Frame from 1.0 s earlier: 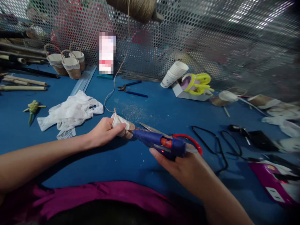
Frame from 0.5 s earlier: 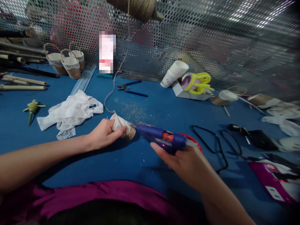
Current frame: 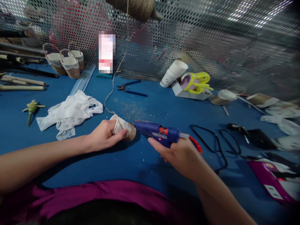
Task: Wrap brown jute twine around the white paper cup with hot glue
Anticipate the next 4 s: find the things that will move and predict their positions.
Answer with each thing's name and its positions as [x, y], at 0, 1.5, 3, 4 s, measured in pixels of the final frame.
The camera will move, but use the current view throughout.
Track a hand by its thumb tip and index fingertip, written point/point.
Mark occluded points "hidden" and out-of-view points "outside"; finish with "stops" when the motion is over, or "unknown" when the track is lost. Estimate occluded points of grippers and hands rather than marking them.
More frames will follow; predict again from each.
white paper cup partly wrapped in twine: [124, 128] [124, 128] [128, 135] [129, 137]
blue hot glue gun: [158, 133] [161, 134] [160, 108] [160, 108]
brown jute twine strand: [112, 91] [112, 91] [112, 91] [127, 100]
left hand: [125, 130]/[118, 139] [125, 131]/[118, 139] [128, 140]/[119, 147] [132, 134]/[130, 142]
right hand: [155, 142]/[155, 153] [152, 142]/[168, 160] [139, 111]/[136, 118] [143, 114]/[145, 115]

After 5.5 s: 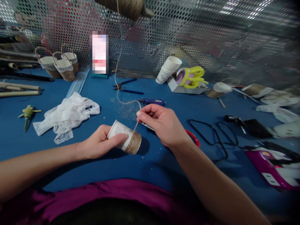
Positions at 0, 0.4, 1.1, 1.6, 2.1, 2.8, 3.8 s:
white paper cup partly wrapped in twine: [126, 137] [124, 138] [124, 138] [120, 125] [119, 121] [120, 121] [123, 127]
brown jute twine strand: [119, 100] [115, 98] [113, 95] [112, 90] [111, 88] [110, 88] [111, 91]
left hand: [126, 135]/[125, 145] [123, 140]/[113, 151] [122, 142]/[114, 152] [120, 121]/[122, 127] [118, 114]/[126, 117] [121, 125]/[129, 122] [125, 129]/[127, 130]
right hand: [136, 114]/[139, 116] [133, 116]/[136, 119] [129, 121]/[131, 123] [132, 113]/[131, 118] [125, 125]/[127, 119] [131, 120]/[132, 115] [136, 125]/[127, 121]

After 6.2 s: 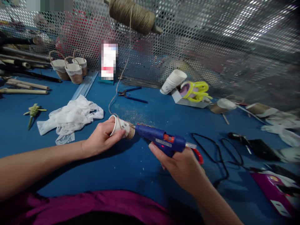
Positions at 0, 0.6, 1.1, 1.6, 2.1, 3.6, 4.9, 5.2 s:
blue hot glue gun: [162, 139] [160, 142] [159, 144] [158, 145] [156, 147] [163, 144] [165, 143] [162, 146]
left hand: [123, 131]/[125, 137] [123, 127]/[124, 131] [124, 125]/[125, 132] [124, 124]/[125, 130] [124, 123]/[125, 130] [123, 129]/[124, 134] [123, 132]/[123, 137] [122, 128]/[125, 130]
right hand: [152, 146]/[155, 157] [150, 147]/[152, 156] [149, 148]/[150, 154] [150, 149]/[149, 150] [151, 150]/[150, 154] [152, 150]/[169, 170] [154, 151]/[171, 173] [152, 153]/[156, 162]

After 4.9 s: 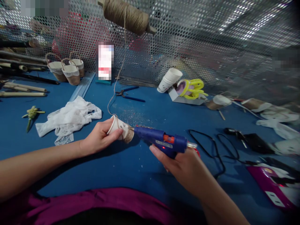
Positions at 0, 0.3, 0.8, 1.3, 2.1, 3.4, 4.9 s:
white paper cup partly wrapped in twine: [121, 129] [120, 128] [120, 126] [121, 129] [123, 133] [125, 140] [126, 143]
blue hot glue gun: [162, 140] [159, 143] [156, 145] [161, 138] [161, 110] [158, 114] [158, 114]
brown jute twine strand: [114, 94] [114, 94] [114, 94] [114, 94] [114, 94] [133, 96] [126, 100]
left hand: [121, 130]/[121, 136] [120, 126]/[123, 129] [120, 124]/[122, 131] [121, 130]/[121, 136] [122, 134]/[121, 141] [127, 133]/[127, 140] [124, 142]/[124, 149]
right hand: [152, 148]/[168, 168] [149, 150]/[154, 158] [148, 152]/[154, 162] [151, 147]/[164, 162] [159, 111]/[163, 121] [148, 117]/[149, 119] [139, 121]/[140, 123]

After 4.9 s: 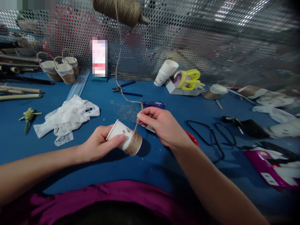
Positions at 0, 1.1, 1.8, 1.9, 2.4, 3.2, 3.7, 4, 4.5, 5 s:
white paper cup partly wrapped in twine: [125, 138] [124, 137] [119, 123] [120, 124] [122, 127] [120, 129] stops
blue hot glue gun: [155, 105] [155, 105] [155, 105] [155, 105] [155, 105] [155, 105] [156, 107] [160, 100] [162, 127] [153, 136]
brown jute twine strand: [123, 95] [117, 94] [115, 88] [113, 88] [109, 91] stops
left hand: [124, 137]/[124, 144] [121, 137]/[118, 147] [117, 114]/[120, 121] [118, 116]/[122, 122] [123, 123]/[126, 125] [124, 122]/[124, 128] [123, 124]/[123, 128] [123, 124]/[122, 129] [123, 121]/[122, 128] [122, 119]/[124, 128]
right hand: [137, 115]/[138, 118] [128, 124]/[129, 126] [129, 124]/[129, 116] [127, 128]/[127, 117] [132, 139]/[135, 117] [129, 140]/[130, 125] [159, 114]/[162, 112] [160, 111]/[163, 107] [152, 137]/[155, 141] [147, 143]/[150, 144]

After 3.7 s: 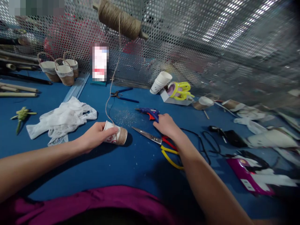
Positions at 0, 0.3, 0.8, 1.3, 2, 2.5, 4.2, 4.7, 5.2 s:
blue hot glue gun: [151, 114] [155, 107] [157, 133] [149, 142] [147, 143] [146, 148] [146, 137] [150, 136] [151, 140]
right hand: [154, 120]/[156, 119] [155, 118]/[158, 114] [147, 142]/[149, 146] [142, 148]/[145, 149] [144, 148]/[144, 150] [143, 153]/[144, 155] [145, 141]/[142, 146] [146, 144]/[150, 154] unknown

